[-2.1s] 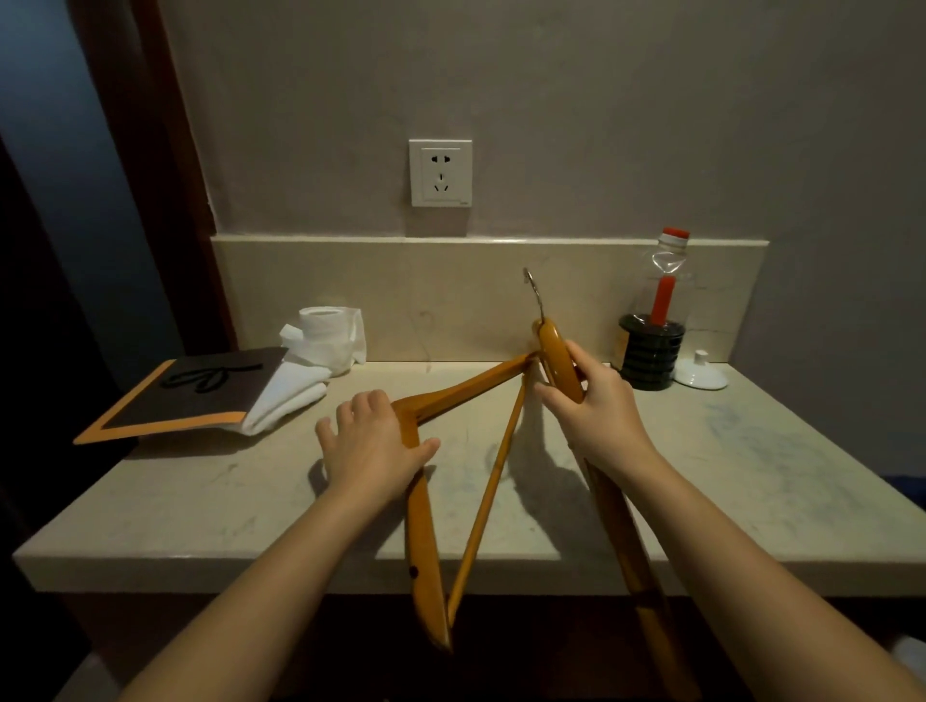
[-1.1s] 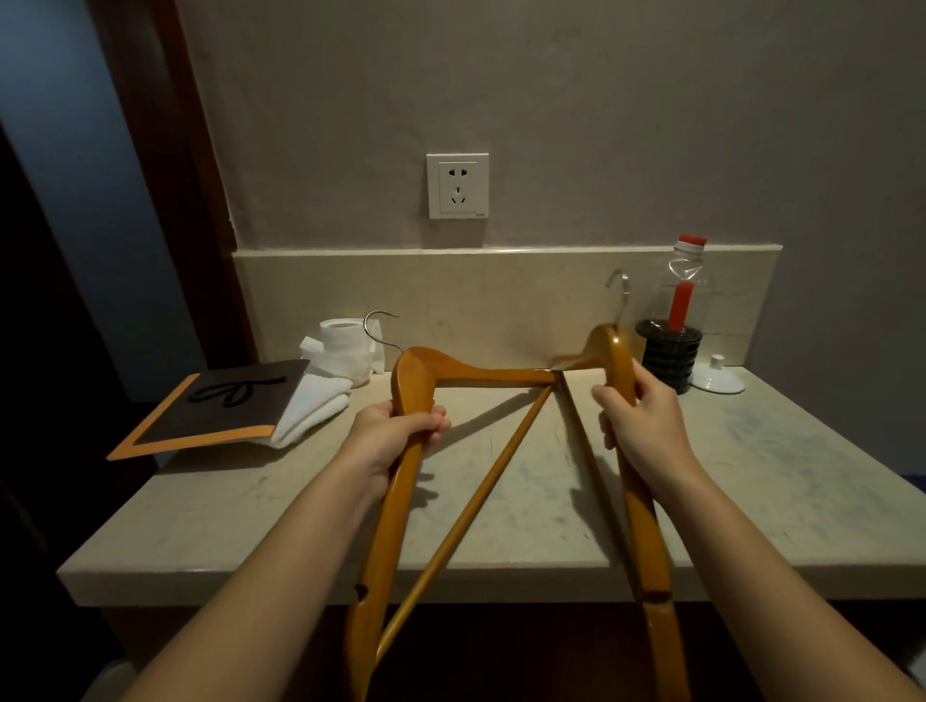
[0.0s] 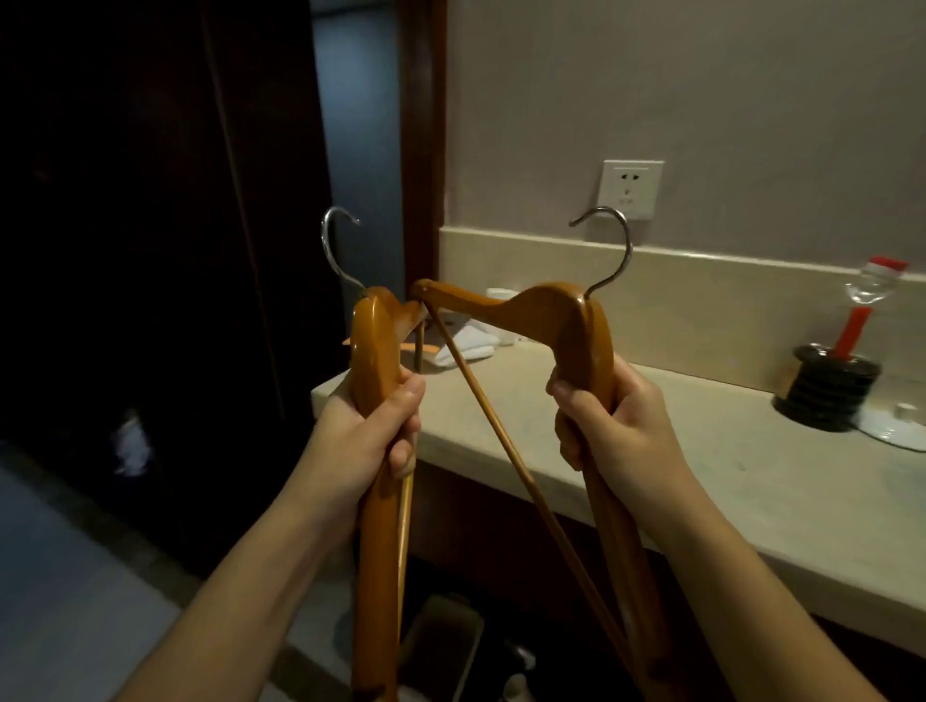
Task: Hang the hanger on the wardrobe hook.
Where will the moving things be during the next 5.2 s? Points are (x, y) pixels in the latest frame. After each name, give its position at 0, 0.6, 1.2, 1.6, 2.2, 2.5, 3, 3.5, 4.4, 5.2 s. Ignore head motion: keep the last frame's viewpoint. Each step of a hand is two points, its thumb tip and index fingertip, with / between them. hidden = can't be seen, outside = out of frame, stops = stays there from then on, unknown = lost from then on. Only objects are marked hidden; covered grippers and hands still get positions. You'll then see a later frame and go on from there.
wooden hanger with metal hook: (576, 333) (251, 622) outside outside outside (166, 668) (44, 621) (104, 545) outside (32, 406)
wooden hanger with metal hook: (379, 340) outside outside outside outside outside outside outside outside outside
left hand: (424, 379)/(425, 404) outside outside outside outside outside outside outside outside outside
right hand: (547, 378)/(543, 382) outside/(191, 668) outside outside outside (145, 676)/(153, 677) (18, 624)/(29, 620) (77, 541)/(83, 548) outside (7, 399)/(15, 402)

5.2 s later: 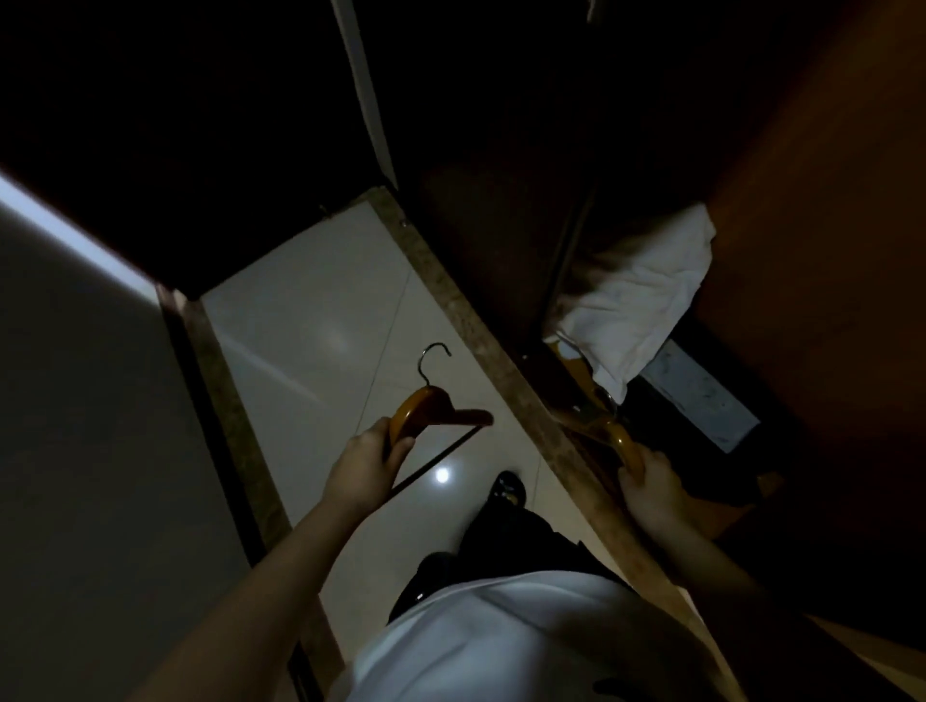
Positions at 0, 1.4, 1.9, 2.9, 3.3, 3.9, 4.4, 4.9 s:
wooden hanger with metal hook: (420, 412) outside hidden hidden hidden (852, 33) (696, 190) (734, 187)

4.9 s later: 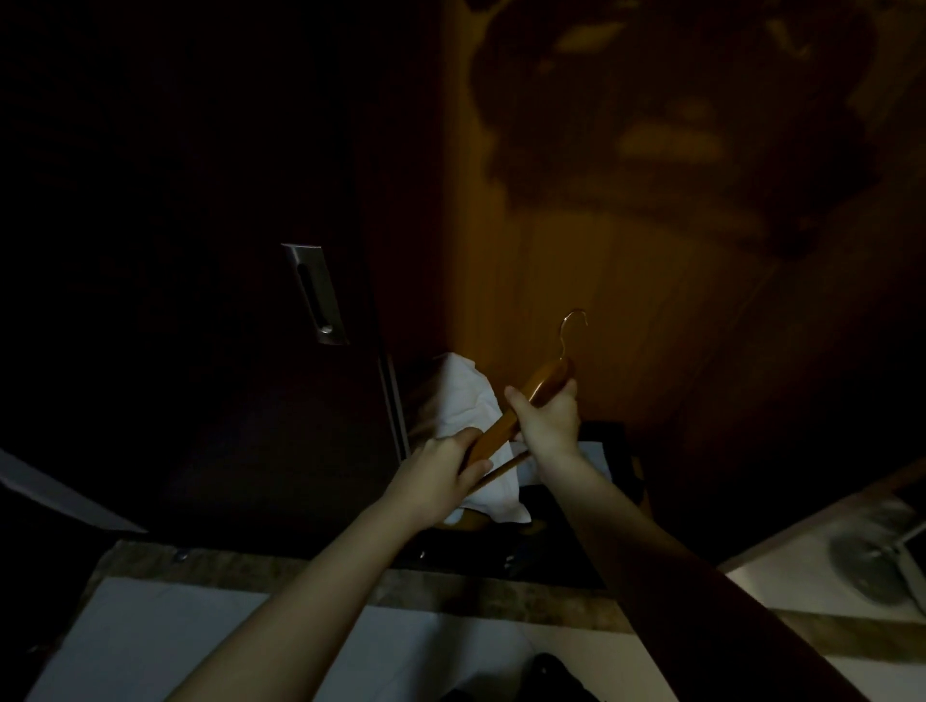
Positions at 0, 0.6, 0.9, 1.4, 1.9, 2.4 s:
wooden hanger with metal hook: (541, 388) (580, 373) (619, 342) (788, 167) outside outside
left hand: (492, 458)/(488, 454) (490, 420)/(486, 373) (565, 377)/(571, 307) (657, 218)/(697, 147) outside outside
right hand: (505, 388)/(549, 372) (581, 381)/(573, 371) (646, 350)/(628, 338) (818, 201)/(843, 110) outside outside

